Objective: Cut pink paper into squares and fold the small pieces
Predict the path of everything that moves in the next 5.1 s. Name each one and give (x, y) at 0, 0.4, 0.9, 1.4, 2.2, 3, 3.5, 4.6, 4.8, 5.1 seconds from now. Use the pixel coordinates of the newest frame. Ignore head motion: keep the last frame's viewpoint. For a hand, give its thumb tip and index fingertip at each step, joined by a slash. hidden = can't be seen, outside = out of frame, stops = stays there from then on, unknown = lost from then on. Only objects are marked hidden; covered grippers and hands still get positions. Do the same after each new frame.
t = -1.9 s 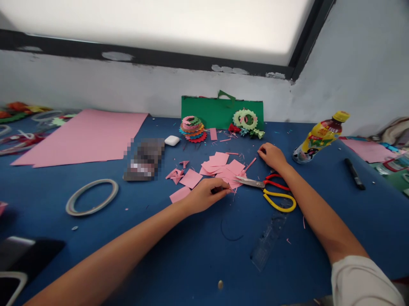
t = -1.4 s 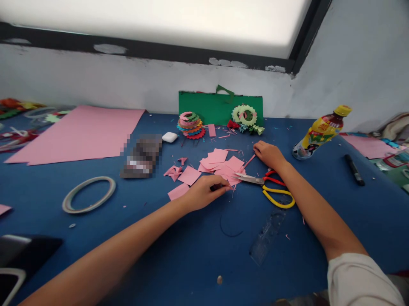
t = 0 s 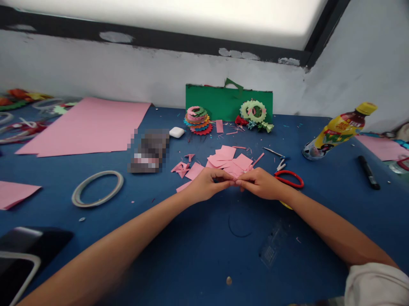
small pink paper square: (183, 187) (183, 187) (189, 190) (224, 182) (228, 181) (231, 184) (233, 184) (232, 185) (232, 186) (236, 188)
thin pink paper strip: (235, 182) (203, 188) (203, 188) (203, 188) (203, 188) hidden hidden hidden hidden hidden
left hand: (235, 184)/(237, 182) (202, 189)/(204, 177) (185, 194)/(184, 189) (225, 188)/(220, 191) (224, 181)/(226, 181) (223, 190)/(229, 190) (226, 191)/(226, 191) (224, 193)/(232, 191) (222, 193)/(231, 191) (217, 190)/(226, 188)
right hand: (238, 184)/(241, 192) (246, 167)/(244, 171) (246, 165)/(239, 162) (231, 183)/(232, 190) (237, 184)/(234, 183) (240, 192)/(232, 189) (245, 191)/(239, 189) (246, 193)/(236, 191) (243, 197)/(234, 191) (244, 192)/(242, 188)

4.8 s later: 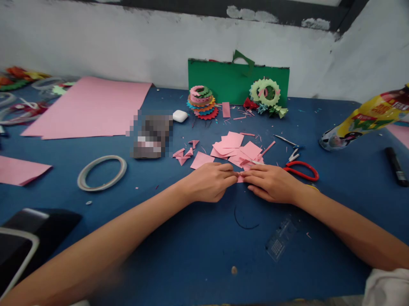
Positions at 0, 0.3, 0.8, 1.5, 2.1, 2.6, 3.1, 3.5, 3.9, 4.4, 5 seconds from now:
small pink paper square: (240, 178) (240, 178) (238, 179) (231, 178) (244, 183) (245, 186) (247, 189) (246, 192) (249, 186) (249, 189) (250, 192)
left hand: (227, 183)/(238, 181) (222, 180)/(232, 178) (237, 181)/(235, 172) (229, 179)/(225, 176) (242, 185)/(246, 185) (231, 171)/(233, 172) (244, 189)/(247, 190) (242, 188)/(244, 191) (230, 171)/(234, 171) (244, 193)/(247, 192) (243, 194)/(236, 201)
right hand: (250, 188)/(241, 181) (251, 183)/(249, 178) (247, 193)/(245, 184) (248, 184)/(248, 181) (251, 186)/(250, 186) (252, 190)/(255, 194) (249, 193)/(250, 194) (250, 194)/(253, 196) (256, 191)/(259, 196) (254, 194)/(252, 193) (258, 190)/(261, 194)

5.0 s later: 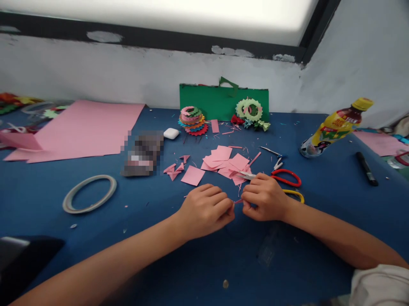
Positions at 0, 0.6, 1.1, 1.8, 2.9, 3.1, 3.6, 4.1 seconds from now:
small pink paper square: (238, 201) (240, 191) (238, 187) (235, 195) stops
left hand: (231, 203)/(225, 211) (229, 192)/(231, 192) (231, 196)/(231, 189) (226, 196)/(224, 200) (228, 198)/(229, 194) (227, 198)/(230, 193) (229, 200)/(232, 194) (231, 206)/(234, 195)
right hand: (246, 198)/(249, 202) (243, 198)/(233, 194) (245, 190)/(239, 191) (241, 190)/(248, 197) (237, 191)/(238, 192) (238, 193)/(233, 192) stops

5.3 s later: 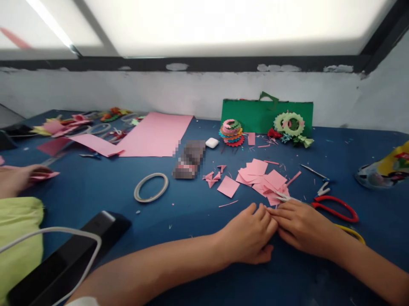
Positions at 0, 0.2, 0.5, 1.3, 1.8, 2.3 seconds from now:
left hand: (274, 247)/(270, 222) (278, 256)/(273, 219) (267, 278)/(272, 221) (199, 140)/(197, 137) (195, 138)/(196, 137) (191, 141)/(195, 137)
right hand: (276, 228)/(268, 221) (280, 234)/(274, 229) (277, 224)/(271, 225) (277, 219)/(266, 219) (277, 218)/(265, 218) (276, 216)/(264, 216)

